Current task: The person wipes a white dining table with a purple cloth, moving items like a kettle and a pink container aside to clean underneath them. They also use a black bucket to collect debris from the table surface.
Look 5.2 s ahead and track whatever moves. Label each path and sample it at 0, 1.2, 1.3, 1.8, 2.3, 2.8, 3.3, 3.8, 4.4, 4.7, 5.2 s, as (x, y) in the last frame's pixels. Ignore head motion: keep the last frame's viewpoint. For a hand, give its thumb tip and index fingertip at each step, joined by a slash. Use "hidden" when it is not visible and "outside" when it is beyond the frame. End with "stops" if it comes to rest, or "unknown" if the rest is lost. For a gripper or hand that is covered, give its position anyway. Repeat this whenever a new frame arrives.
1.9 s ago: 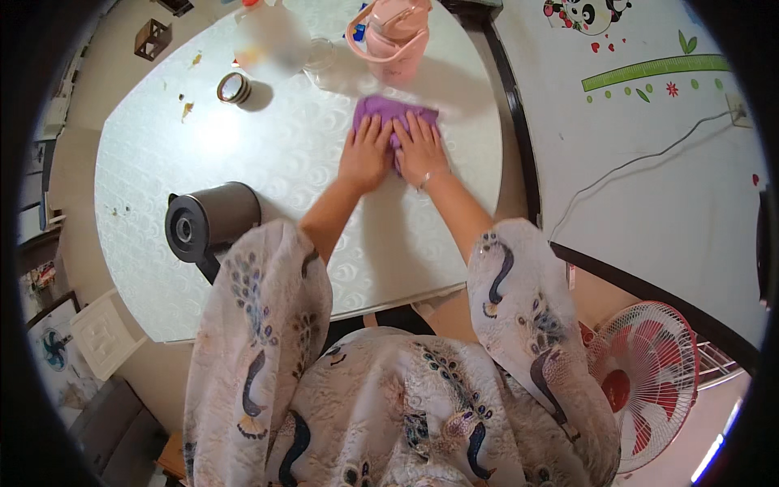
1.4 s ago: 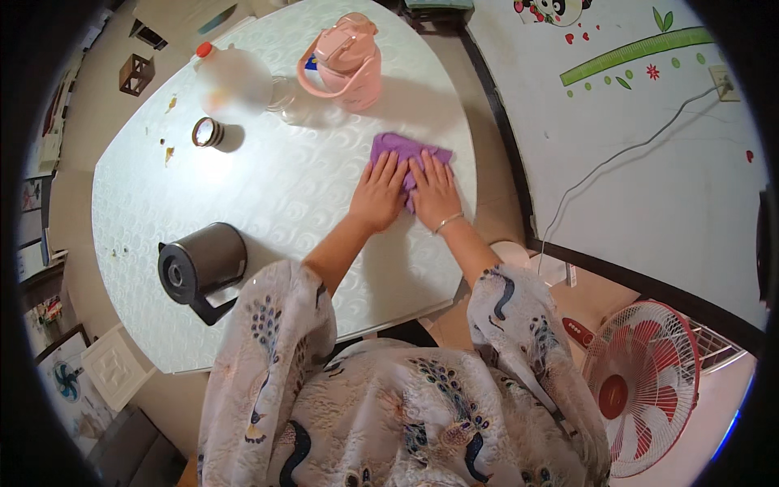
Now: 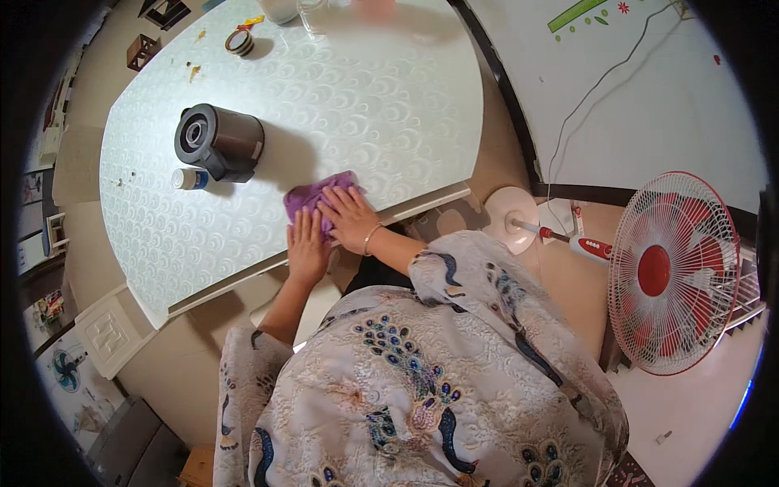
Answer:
purple cloth: (321, 200) (335, 67) (313, 84) (299, 190) (405, 152) (392, 60) (331, 107) (324, 54) (413, 70) (414, 60) (419, 34)
left hand: (327, 242)/(316, 210) (344, 103)/(332, 76) (328, 119)/(311, 93) (318, 226)/(297, 201) (401, 192)/(400, 157) (394, 102)/(385, 71) (338, 154)/(319, 121) (331, 94)/(312, 69) (412, 117)/(403, 82) (417, 107)/(405, 71) (418, 86)/(405, 54)
right hand: (330, 231)/(322, 201) (347, 96)/(341, 72) unknown

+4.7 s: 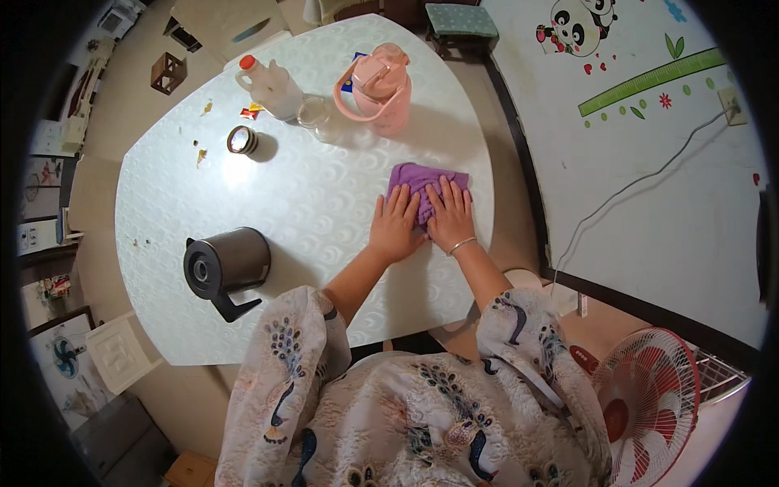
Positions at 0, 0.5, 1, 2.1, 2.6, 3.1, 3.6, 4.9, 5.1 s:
purple cloth: (426, 186) (435, 148) (449, 161) (441, 139) stops
pink water bottle with handle: (379, 89) (379, 89) (379, 89) (381, 89) (356, 162) (356, 244) (350, 245) stops
clear drinking glass: (318, 118) (318, 118) (318, 118) (317, 116) (303, 192) (307, 260) stops
plastic jug with red cap: (271, 89) (271, 89) (271, 89) (271, 89) (271, 89) (271, 89) (271, 89) (312, 194) (310, 197)
small brown-rimmed jar: (242, 141) (242, 141) (242, 141) (242, 141) (242, 141) (242, 141) (242, 141) (251, 142) (252, 160)
left hand: (424, 236)/(416, 194) (428, 212)/(419, 172) (437, 229)/(432, 187) (338, 130)/(301, 108) (326, 206)/(292, 182) (332, 270)/(294, 240) (294, 273)/(265, 245) (261, 120)/(264, 128) (264, 136)/(268, 147)
right hand: (434, 217)/(431, 186) (441, 174)/(440, 145) (454, 191)/(454, 160) (410, 66)/(378, 70) (357, 194)/(358, 138) (375, 266)/(368, 204) (336, 118)/(336, 96) (335, 187)/(325, 177) (332, 191)/(324, 182)

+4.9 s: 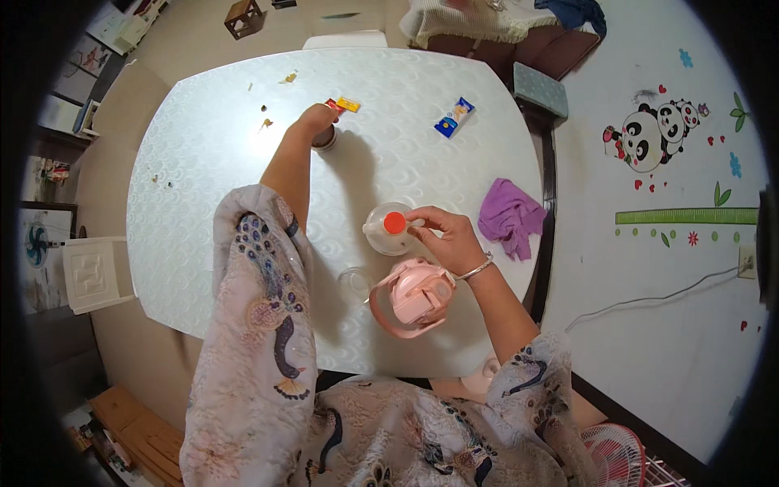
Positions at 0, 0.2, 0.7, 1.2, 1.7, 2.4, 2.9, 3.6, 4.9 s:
purple cloth: (511, 217) (511, 217) (511, 217) (518, 215) (498, 261) (517, 214) (486, 300) (295, 332) (260, 312)
small brown-rimmed jar: (324, 136) (321, 156) (324, 210) (324, 225) stops
left hand: (337, 116)/(335, 124) (335, 134)/(334, 146) (338, 178)/(337, 193) (305, 140)/(309, 134) (482, 308)/(494, 284) (497, 239)/(501, 216) (462, 318)/(472, 297) (308, 350)/(292, 327) unknown
right hand: (414, 229)/(408, 216) (410, 232)/(404, 219) (410, 224)/(403, 217) (491, 203)/(494, 189) (482, 280)/(488, 256) (507, 237)/(518, 212) (476, 317)/(492, 296) (313, 340)/(310, 314) (287, 326)/(268, 301)

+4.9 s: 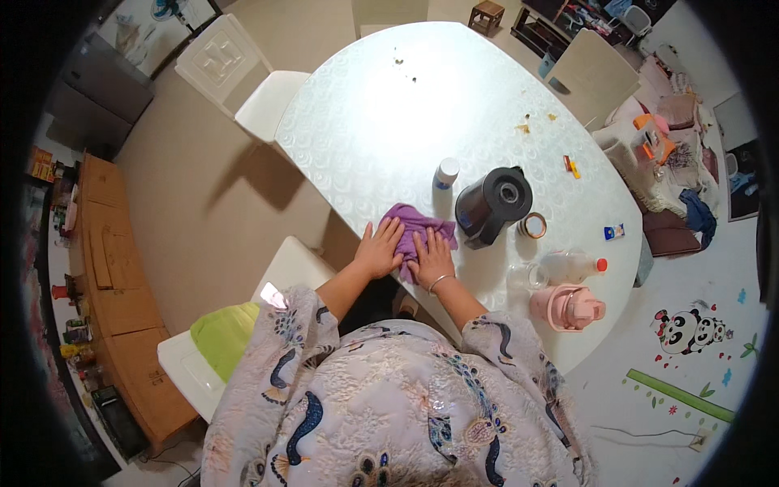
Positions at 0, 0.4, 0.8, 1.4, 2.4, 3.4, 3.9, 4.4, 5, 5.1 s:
purple cloth: (416, 233) (403, 193) (410, 138) (346, 113) (330, 123) (364, 90) (368, 90) (373, 82) stops

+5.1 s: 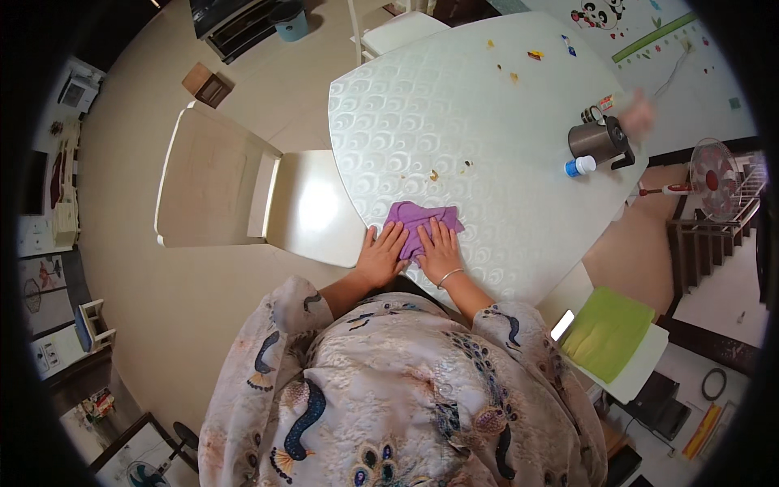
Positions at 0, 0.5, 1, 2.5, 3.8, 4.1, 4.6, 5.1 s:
purple cloth: (421, 224) (419, 221) (418, 217) (416, 219) (434, 275) (457, 275) (512, 288) (412, 249)
right hand: (419, 256)/(420, 225) (414, 252)/(416, 222) (414, 250)/(416, 221) (412, 251)/(413, 221) (417, 298)/(433, 281) (431, 295)/(456, 281) (485, 301)/(508, 294) (386, 266)/(407, 251)

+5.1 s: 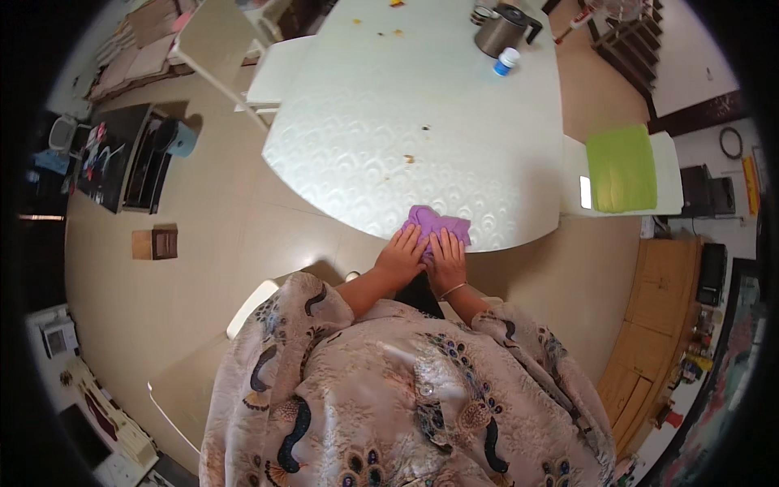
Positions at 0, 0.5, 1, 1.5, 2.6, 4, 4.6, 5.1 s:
purple cloth: (436, 229) (347, 200) (311, 150) (307, 145) (307, 134) (152, 129) (148, 131) (174, 118)
left hand: (424, 268)/(426, 237) (337, 229)/(337, 204) (302, 175)/(301, 153) (299, 176)/(298, 151) (293, 156)/(298, 131) (139, 130)/(146, 124) (140, 130)/(146, 126) (178, 155)/(180, 159)
right hand: (427, 259)/(433, 234) (346, 235)/(346, 203) (306, 182)/(310, 148) (303, 182)/(307, 151) (293, 170)/(309, 137) (158, 124)/(156, 121) (150, 120)/(154, 126) (174, 112)/(178, 114)

